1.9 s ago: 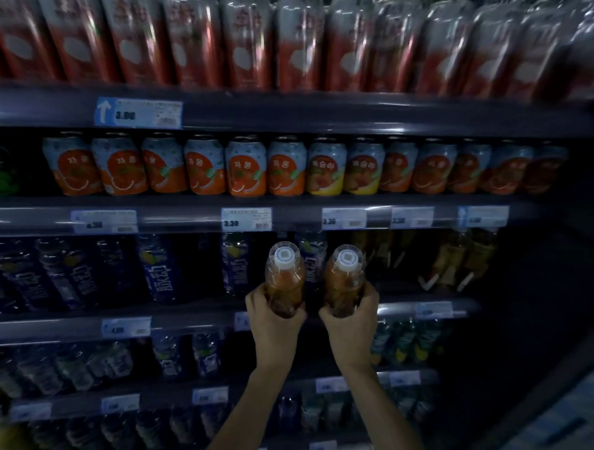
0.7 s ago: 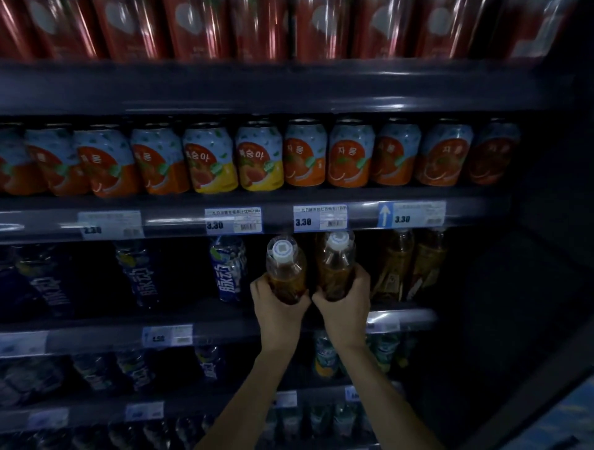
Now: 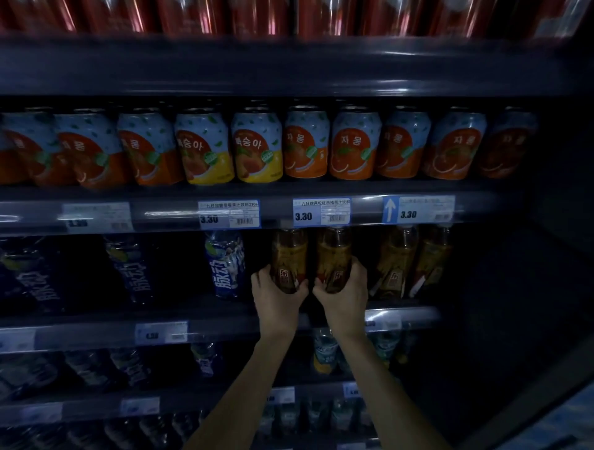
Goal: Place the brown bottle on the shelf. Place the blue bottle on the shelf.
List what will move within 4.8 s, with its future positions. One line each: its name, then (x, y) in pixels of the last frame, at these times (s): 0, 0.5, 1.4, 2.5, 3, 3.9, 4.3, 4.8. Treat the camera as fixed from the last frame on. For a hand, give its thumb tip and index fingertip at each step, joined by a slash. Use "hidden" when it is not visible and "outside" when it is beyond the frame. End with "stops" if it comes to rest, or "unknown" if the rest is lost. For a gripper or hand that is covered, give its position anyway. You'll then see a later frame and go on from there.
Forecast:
brown tea bottle with white cap: (290, 261) (288, 263) (310, 262) stops
brown tea bottle with white cap: (333, 259) (333, 261) (349, 259) stops
left hand: (308, 279)/(271, 261) (303, 288)/(274, 268) (321, 290)/(291, 267) (310, 287)/(285, 266) (278, 297)/(257, 276) (128, 323)/(120, 302) (37, 318)/(20, 301) (44, 296)/(12, 278)
right hand: (314, 276)/(347, 252) (316, 281)/(352, 262) (335, 286)/(362, 273) (337, 291)/(362, 276) (311, 295)/(338, 278) (172, 309)/(200, 289) (112, 305)/(145, 282) (110, 286)/(149, 263)

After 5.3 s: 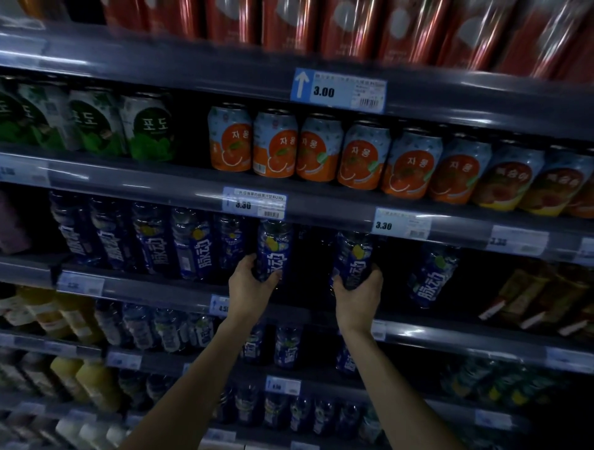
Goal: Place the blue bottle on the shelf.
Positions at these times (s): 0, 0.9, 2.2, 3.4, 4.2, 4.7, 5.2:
blue bottle with yellow fruit label: (273, 252) (289, 257) (328, 264) stops
blue bottle with yellow fruit label: (352, 262) (352, 262) (369, 266) stops
left hand: (278, 271)/(253, 253) (293, 276)/(270, 259) (331, 283)/(308, 268) (304, 316)/(283, 295) (382, 331)/(360, 305) (399, 327)/(379, 305) (393, 326)/(376, 305)
right hand: (337, 272)/(368, 262) (336, 274)/(366, 264) (354, 281)/(385, 270) (360, 319)/(382, 302) (428, 304)/(452, 292) (418, 287)/(445, 279) (414, 286)/(440, 278)

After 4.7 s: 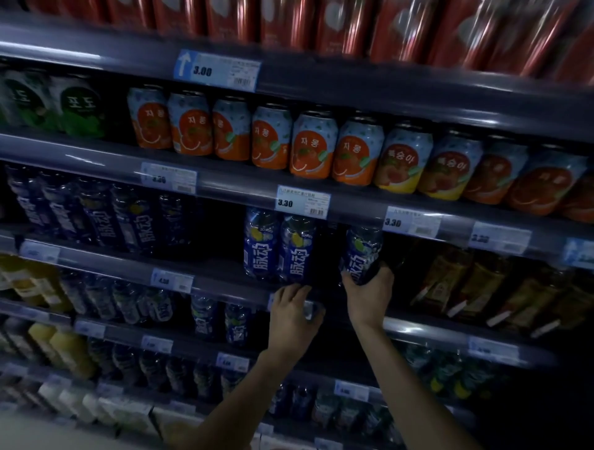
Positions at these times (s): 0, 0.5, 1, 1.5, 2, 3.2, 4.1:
blue bottle with lime label: (361, 255) (361, 255) (343, 278) (320, 274) (262, 308) (265, 331) (271, 322)
left hand: (321, 306)/(308, 285) (316, 305)/(305, 285) (305, 303)/(294, 281) (275, 307)/(263, 285) (219, 325)/(204, 303) (202, 336)/(192, 319) (208, 326)/(200, 309)
right hand: (345, 270)/(375, 264) (341, 269)/(368, 262) (332, 292)/(359, 270) (307, 299)/(336, 272) (243, 334)/(272, 308) (248, 345)/(267, 337) (255, 336)/(278, 329)

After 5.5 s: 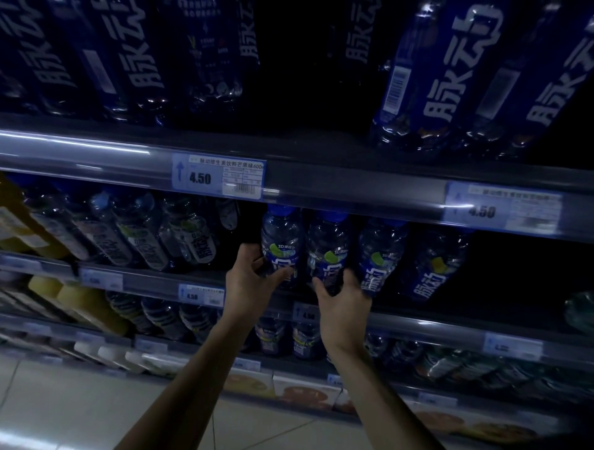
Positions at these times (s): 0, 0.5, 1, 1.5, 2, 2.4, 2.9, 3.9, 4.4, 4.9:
blue bottle with yellow fruit label: (436, 264) (436, 264) (436, 264) (436, 264) (436, 264) (438, 261) (443, 263) (484, 293) (539, 327) outside
left hand: (291, 268)/(270, 242) (289, 269)/(270, 244) (289, 270)/(274, 250) (290, 269)/(258, 248) (382, 300)/(371, 273) (414, 321)/(398, 287) (415, 335)/(398, 297) (429, 333)/(398, 289) (444, 328)/(398, 262) (507, 245)/(437, 161)
right hand: (315, 275)/(341, 271) (355, 278)/(378, 279) (353, 283)/(371, 282) (372, 288)/(394, 277) (413, 286)/(454, 277) (408, 278)/(438, 277) (414, 282)/(439, 273) (450, 320)/(486, 292) (480, 377)/(530, 338) outside

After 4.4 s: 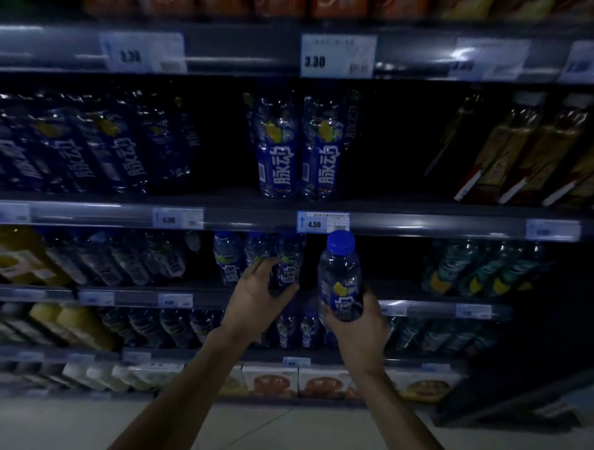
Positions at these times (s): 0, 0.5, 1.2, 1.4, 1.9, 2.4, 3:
blue bottle with yellow fruit label: (340, 277) (365, 206) (376, 149) (370, 151) stops
left hand: (296, 284)/(279, 255) (301, 239)/(279, 205) (322, 220)/(306, 196) (323, 219)/(305, 197) (324, 220)/(304, 196) (324, 218)/(304, 194) (315, 202)/(294, 177)
right hand: (321, 308)/(349, 287) (344, 233)/(373, 217) (355, 156)/(391, 144) (348, 162)/(385, 151) (348, 164)/(383, 150) (347, 172)/(377, 153) (351, 168)/(390, 151)

